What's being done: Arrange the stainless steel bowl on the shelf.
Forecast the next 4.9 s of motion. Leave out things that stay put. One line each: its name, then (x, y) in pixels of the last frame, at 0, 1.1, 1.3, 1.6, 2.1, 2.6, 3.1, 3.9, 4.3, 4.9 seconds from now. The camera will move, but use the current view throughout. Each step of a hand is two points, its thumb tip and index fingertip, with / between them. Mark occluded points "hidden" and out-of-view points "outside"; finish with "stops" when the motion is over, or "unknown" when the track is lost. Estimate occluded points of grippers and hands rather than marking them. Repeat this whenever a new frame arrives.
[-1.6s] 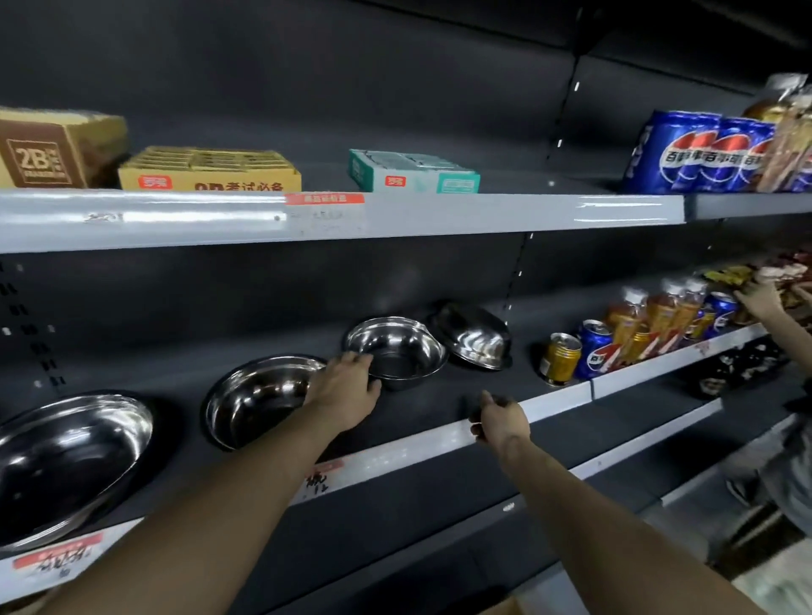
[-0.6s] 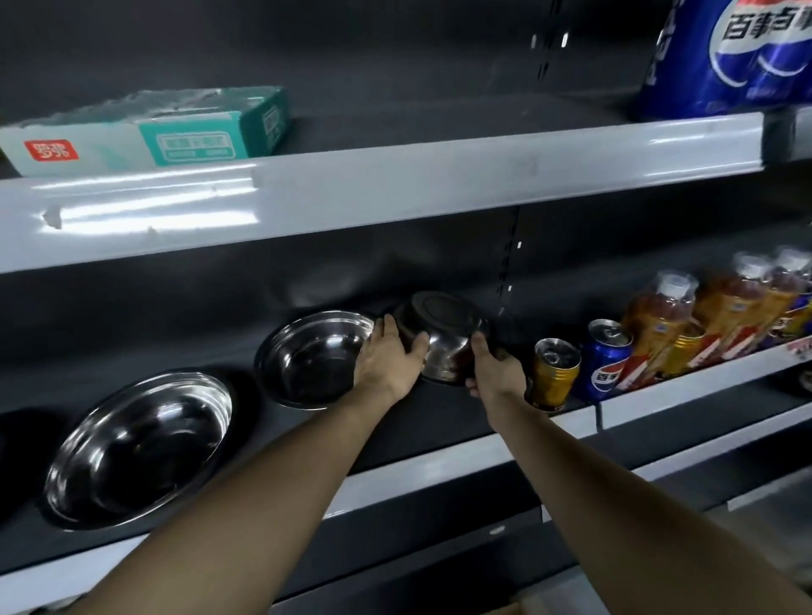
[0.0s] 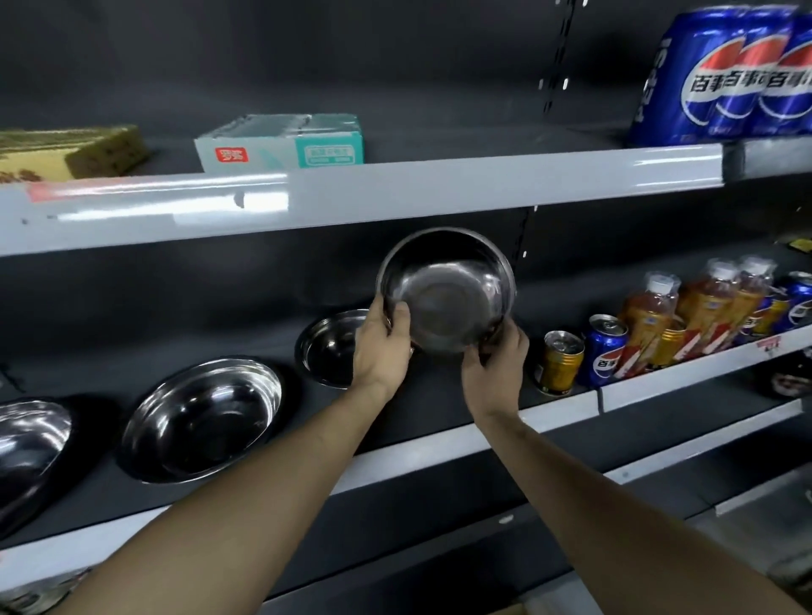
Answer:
stainless steel bowl: (445, 289) (355, 342) (302, 345) (210, 375) (194, 414) (192, 423) stops
stainless steel bowl: (335, 349) (335, 349) (335, 349) (335, 349) (335, 349) (335, 349) (335, 349) (356, 349) (352, 336) (216, 363)
left hand: (401, 303)/(387, 291) (229, 348)/(219, 331) (148, 384)/(129, 362) (53, 420)/(33, 397) (43, 436)/(34, 420) (132, 415)/(126, 393) (263, 398)/(255, 365) (306, 387)/(286, 356) (280, 393)/(256, 360) (111, 445)/(78, 416)
right hand: (472, 344)/(497, 313) (417, 363)/(407, 366) (367, 358)/(358, 365) (283, 374)/(276, 386) (261, 398)/(259, 412) (297, 411)/(303, 389) (386, 394)/(395, 388) (387, 370)/(387, 374) (385, 362)/(382, 363) (266, 388)/(263, 390)

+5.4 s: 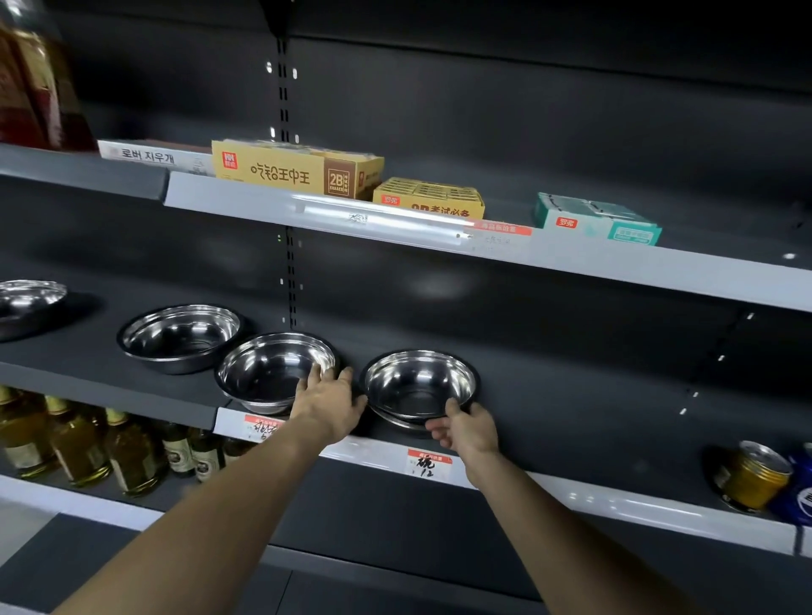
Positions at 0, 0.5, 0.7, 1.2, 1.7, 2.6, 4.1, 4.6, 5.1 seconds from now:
stainless steel bowl: (420, 385) (419, 390) (417, 390) (416, 389) (416, 388) (400, 395) (416, 398) stops
left hand: (363, 393)/(345, 362) (364, 398)/(347, 369) (366, 401)/(350, 372) (342, 407)/(333, 376) (334, 398)/(327, 364) (312, 393)/(316, 360) (193, 369)/(198, 345) (195, 370)/(199, 344) (173, 374)/(174, 347)
right hand: (450, 402)/(447, 409) (452, 408)/(460, 408) (460, 406)/(473, 405) (463, 415)/(474, 420) (439, 418)/(454, 412) (415, 430)/(425, 419) (284, 395)/(296, 388) (284, 388)/(310, 391) (253, 352)/(261, 351)

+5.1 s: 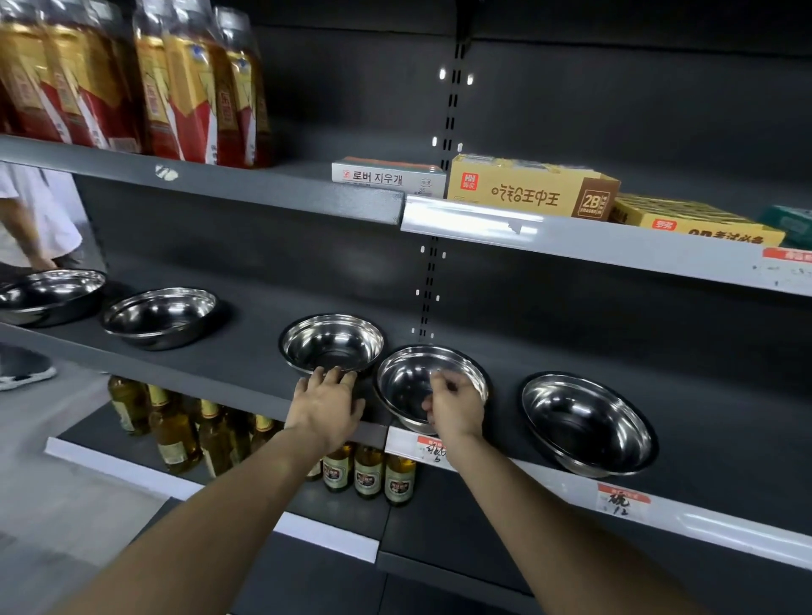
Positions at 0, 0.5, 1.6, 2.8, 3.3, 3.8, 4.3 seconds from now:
stainless steel bowl: (332, 345) (332, 345) (297, 353) stops
steel bowl with green sticker: (160, 317) (160, 317) (160, 317) (160, 317) (160, 317) (160, 317) (180, 322)
left hand: (362, 396)/(352, 365) (292, 380)/(287, 350) (235, 355)/(241, 331) (232, 353)/(236, 327) (193, 335)/(198, 309) (152, 314)/(164, 297) (123, 309)/(139, 298)
right hand: (435, 374)/(436, 372) (331, 380)/(330, 390) (307, 379)/(303, 380) (350, 363)/(340, 379) (251, 329)/(242, 338) (168, 321)/(173, 327) (166, 334)/(176, 333)

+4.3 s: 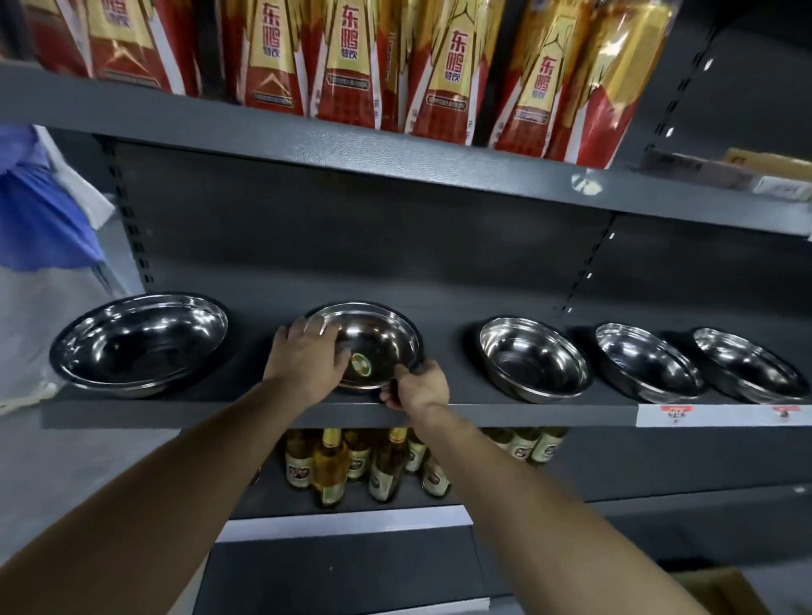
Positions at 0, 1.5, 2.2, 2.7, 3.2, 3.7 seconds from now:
steel bowl with green sticker: (363, 345) (393, 352) stops
stainless steel bowl: (140, 342) (140, 342) (140, 342) (158, 341) (208, 344) (235, 344)
left hand: (347, 346)/(334, 326) (373, 361)/(362, 332) (211, 347)/(191, 317) (116, 365)/(102, 329) (163, 379)/(150, 345) (185, 397)/(175, 360)
right hand: (399, 365)/(407, 361) (435, 366)/(447, 367) (262, 338)/(270, 344) (182, 366)/(193, 361) (232, 371)/(240, 364) (261, 371)/(267, 369)

